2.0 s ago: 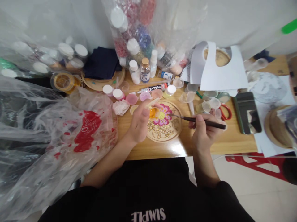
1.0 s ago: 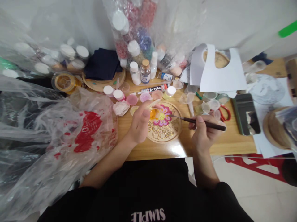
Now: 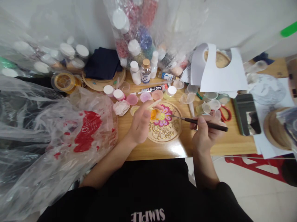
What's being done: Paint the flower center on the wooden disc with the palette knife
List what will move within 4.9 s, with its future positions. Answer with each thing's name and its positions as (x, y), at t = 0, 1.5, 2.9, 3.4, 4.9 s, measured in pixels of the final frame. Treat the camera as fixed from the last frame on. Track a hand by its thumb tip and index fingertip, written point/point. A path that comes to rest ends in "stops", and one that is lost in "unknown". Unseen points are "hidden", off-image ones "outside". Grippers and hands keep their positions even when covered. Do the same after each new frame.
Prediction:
palette knife with dark handle: (199, 122) (198, 121) (198, 123) (208, 124) (253, 118)
left hand: (145, 111)/(163, 110) (145, 111)/(163, 110) (146, 111)/(162, 110) (144, 108)/(155, 110) unknown
right hand: (199, 116)/(194, 121) (198, 115)/(193, 121) (199, 117)/(193, 121) (211, 117)/(205, 122) (257, 116)/(243, 113)

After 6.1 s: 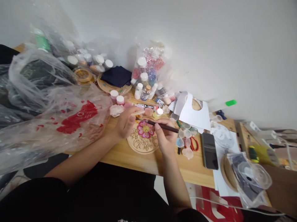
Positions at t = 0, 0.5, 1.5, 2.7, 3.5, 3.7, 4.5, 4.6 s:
palette knife with dark handle: (158, 124) (162, 122) (164, 122) (173, 124) (171, 125) stops
right hand: (155, 124)/(155, 123) (163, 120)/(163, 120) (166, 119)/(165, 121) (177, 120)/(176, 123) (174, 120)/(174, 124) (173, 119)/(173, 124) stops

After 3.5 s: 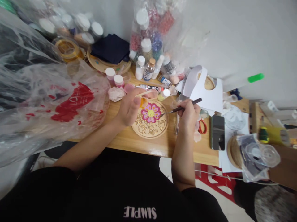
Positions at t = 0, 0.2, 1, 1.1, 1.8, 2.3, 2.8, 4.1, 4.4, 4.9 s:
palette knife with dark handle: (180, 109) (179, 108) (178, 108) (178, 108) (177, 108) (178, 107) (201, 111) (176, 132) stops
thin pale stirring stick: (144, 93) (145, 93) (144, 94) (144, 94) (145, 94) (145, 94) (141, 93) (163, 157) stops
left hand: (137, 99)/(150, 100) (137, 99)/(151, 100) (138, 100)/(151, 100) (138, 100)/(151, 100) (138, 99)/(150, 100) (137, 99)/(150, 101) (132, 99)/(151, 103) (163, 157)/(155, 162) stops
right hand: (183, 102)/(183, 107) (182, 101)/(182, 107) (181, 101)/(181, 106) (180, 102)/(180, 106) (179, 102)/(178, 106) (179, 102)/(178, 106) (205, 105)/(203, 110) (181, 130)/(177, 133) stops

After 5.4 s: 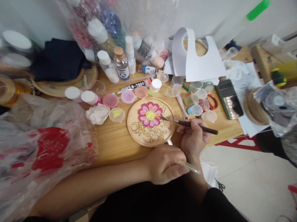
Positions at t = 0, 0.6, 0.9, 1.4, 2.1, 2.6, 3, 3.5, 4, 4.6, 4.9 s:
palette knife with dark handle: (188, 125) (190, 125) (188, 124) (188, 125) (189, 125) (188, 124) (187, 125) (186, 124) (187, 125) (190, 126) (199, 123)
right hand: (193, 120)/(188, 124) (194, 120)/(190, 125) (192, 120)/(187, 125) (192, 120)/(188, 125) (193, 120)/(189, 125) (191, 120)/(187, 125) (191, 119)/(186, 125) (190, 119)/(185, 125) (191, 119)/(185, 124) (190, 124)/(188, 124) (200, 118)/(198, 121)

